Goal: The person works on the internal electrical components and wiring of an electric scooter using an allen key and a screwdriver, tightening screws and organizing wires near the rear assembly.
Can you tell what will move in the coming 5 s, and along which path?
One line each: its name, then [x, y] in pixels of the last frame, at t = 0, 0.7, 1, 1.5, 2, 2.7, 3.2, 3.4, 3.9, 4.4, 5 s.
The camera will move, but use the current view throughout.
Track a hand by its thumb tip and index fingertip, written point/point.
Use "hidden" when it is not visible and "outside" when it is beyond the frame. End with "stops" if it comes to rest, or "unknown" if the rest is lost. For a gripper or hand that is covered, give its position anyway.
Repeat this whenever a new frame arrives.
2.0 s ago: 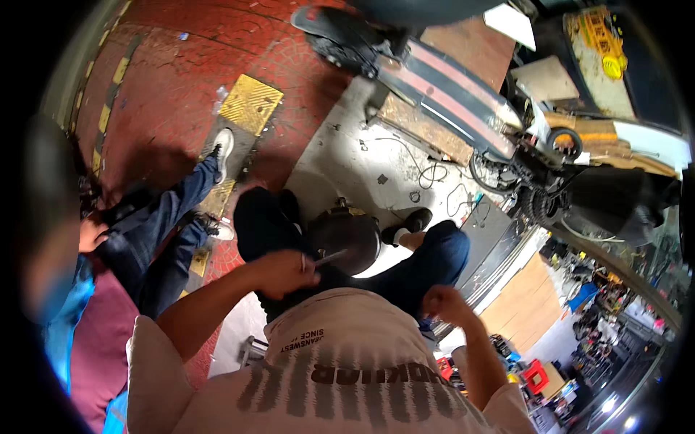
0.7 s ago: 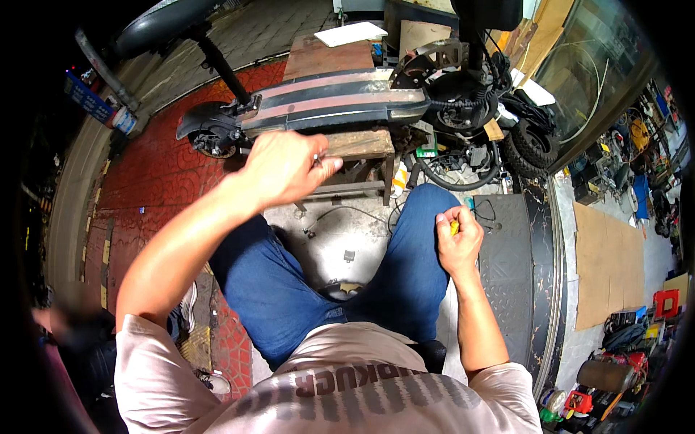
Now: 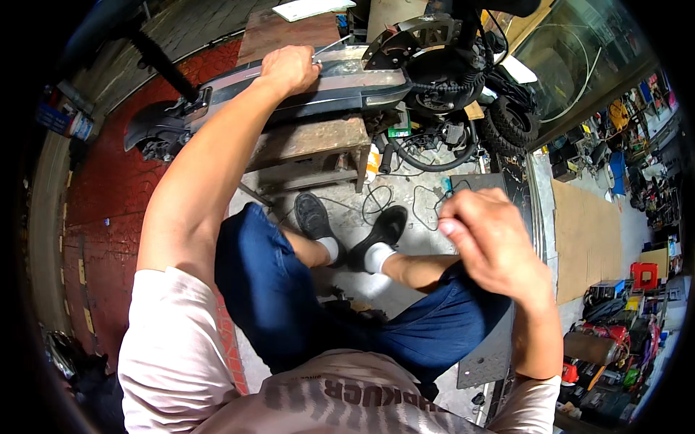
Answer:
yellow T-handle hex key: [406, 135] [358, 58] [368, 75] stops
orange T-handle hex key: [324, 50] [319, 54] [324, 57] [339, 67] [336, 42] [321, 63] [325, 54] hidden hidden hidden hidden
silver L-shaped allen key: hidden [312, 52] [315, 60] [323, 81] [302, 75] [278, 69] stops
left hand: [318, 65]/[306, 62] [317, 62]/[306, 67] [324, 66]/[316, 75] [351, 37]/[357, 50] [339, 54]/[325, 66] [325, 72]/[312, 67] [325, 58]/[311, 54] [358, 36]/[351, 40] [383, 26]/[382, 41] [383, 23]/[380, 38] [381, 22]/[378, 36]
right hand: [446, 226]/[455, 222] [343, 92]/[345, 78] [361, 97]/[365, 77] [350, 106]/[365, 86] [413, 77]/[411, 81] [413, 58]/[413, 67] [411, 61]/[412, 69] [406, 59]/[407, 68] [406, 56]/[408, 65] [411, 59]/[407, 58] [413, 55]/[412, 53]

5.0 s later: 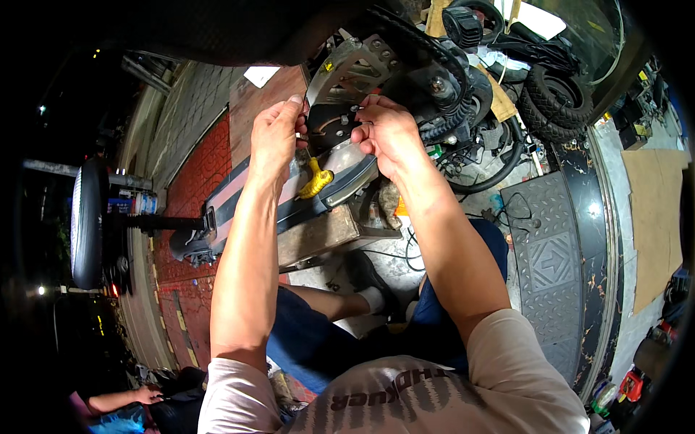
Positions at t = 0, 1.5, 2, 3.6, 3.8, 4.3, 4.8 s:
left hand: [298, 95]/[306, 114] [334, 79]/[360, 83] [336, 77]/[354, 90] [435, 421]/[418, 397] outside [394, 375]/[402, 380] [370, 371]/[372, 368]
right hand: [363, 110]/[361, 108] [366, 118]/[381, 129] [373, 163]/[388, 174] [522, 368]/[524, 355] [475, 433]/[483, 428] [445, 421]/[445, 425] [415, 433]/outside

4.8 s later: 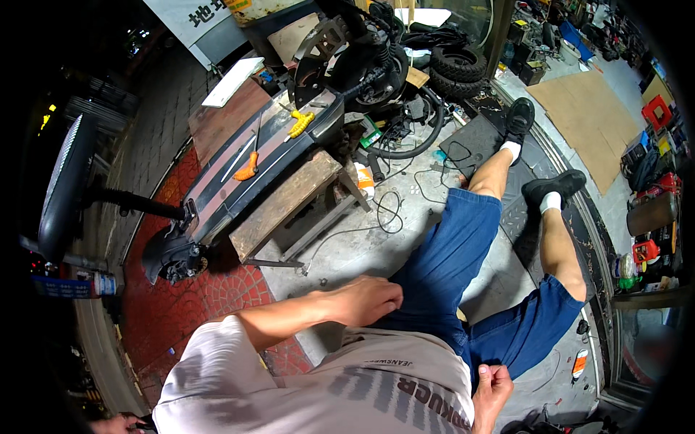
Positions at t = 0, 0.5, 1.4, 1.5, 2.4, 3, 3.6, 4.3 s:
orange T-handle hex key: [253, 158] [253, 158] [253, 158] [253, 158] [251, 174] [369, 100] [364, 111] [367, 122]
silver L-shaped allen key: [238, 157] [238, 157] [248, 151] [247, 151] [225, 143] [239, 150] [247, 144] [241, 139]
left hand: [399, 305]/[399, 304] [378, 305]/[382, 298] [243, 161]/[238, 163] [243, 159]/[237, 163] [228, 145]/[231, 146] [247, 156]/[243, 159] [246, 149]/[244, 155] [234, 145]/[238, 147]
right hand: [485, 363]/[485, 379] [488, 332]/[494, 333] [422, 212]/[428, 200] [400, 197]/[403, 183] [246, 182]/[255, 172] [372, 101]/[363, 93] [363, 107]/[358, 102] [378, 111]/[356, 120]

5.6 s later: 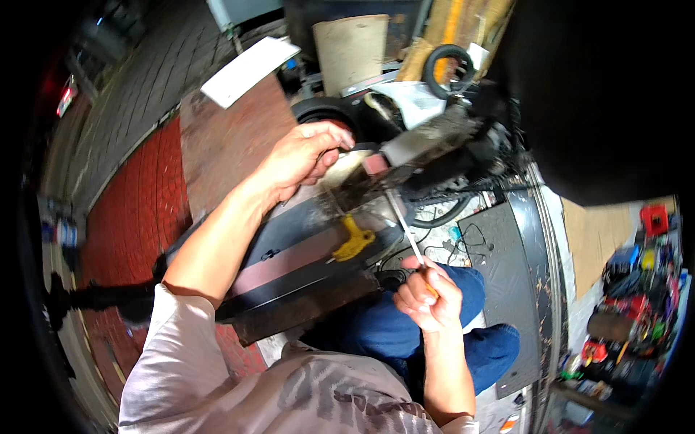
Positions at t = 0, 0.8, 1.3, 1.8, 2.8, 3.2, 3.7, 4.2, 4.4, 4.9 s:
orange T-handle hex key: [424, 271] [411, 259] [400, 255] [401, 262] [424, 258] [409, 264] [423, 267] [436, 276] [435, 276] [451, 269]
silver L-shaped allen key: hidden hidden [285, 172] [291, 171] [282, 178] [305, 169] [337, 158] [312, 166] [327, 154] [368, 126]
left hand: [337, 138]/[348, 145] [340, 160]/[354, 156] [350, 145]/[342, 159] [356, 153]/[352, 164] [346, 157]/[341, 163] [334, 183]/[327, 168] [330, 166]/[335, 154] [334, 168]/[342, 166] [342, 137]/[349, 139] [396, 117]/[400, 118]
right hand: [436, 271]/[408, 261] [414, 268]/[392, 263] [397, 266]/[380, 263] [394, 269]/[388, 269] [418, 264]/[440, 248] [426, 269]/[410, 253] [432, 278]/[423, 260] [487, 286]/[416, 270] [480, 285]/[423, 278] [451, 282]/[443, 270]

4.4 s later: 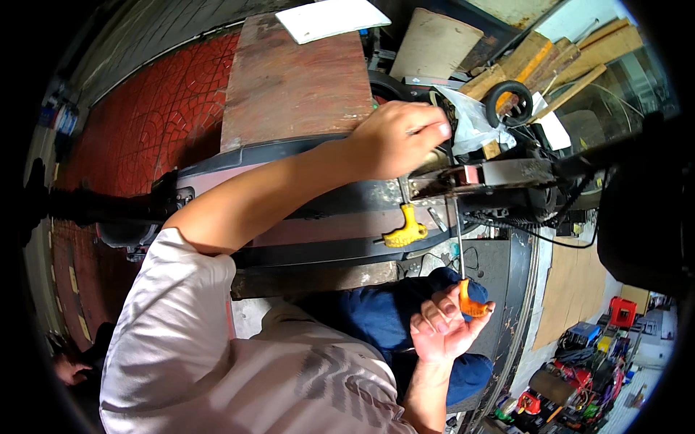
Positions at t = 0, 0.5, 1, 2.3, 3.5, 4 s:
silver L-shaped allen key: [422, 139] [467, 133] [504, 129] [501, 124] [502, 127] [493, 131]
left hand: [446, 132]/[444, 135] [491, 138]/[487, 138] [484, 146]/[477, 149] [476, 147]/[465, 155] [478, 148]/[474, 152] [472, 145]/[465, 147]
right hand: [495, 307]/[457, 285] [464, 295]/[461, 282] [487, 307]/[474, 276] [481, 306]/[452, 268] [465, 294]/[478, 276] [476, 310]/[451, 280]

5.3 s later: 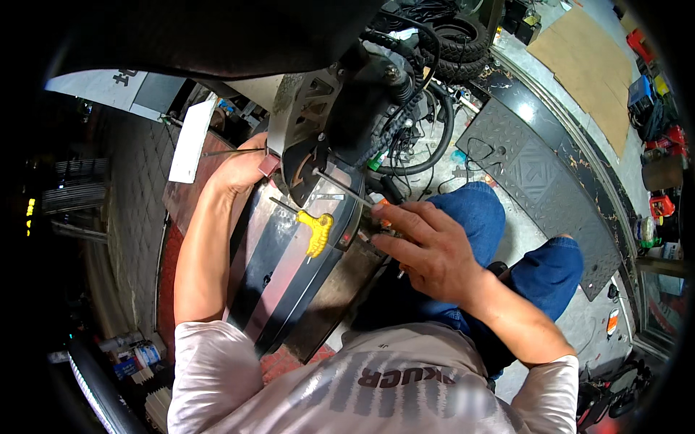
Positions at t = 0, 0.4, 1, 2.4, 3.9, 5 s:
orange T-handle hex key: [376, 207] [408, 223] [404, 227] [394, 232] [411, 229] [425, 203]
left hand: [289, 156]/[301, 143] [292, 156]/[296, 135] [292, 157]/[303, 138] [292, 152]/[300, 134] [295, 149]/[301, 148] [300, 140]/[303, 149]
right hand: [407, 247]/[385, 225] [431, 257]/[377, 233] [423, 245]/[414, 207] [403, 259]/[371, 225] [420, 268]/[398, 215] [452, 212]/[420, 201]

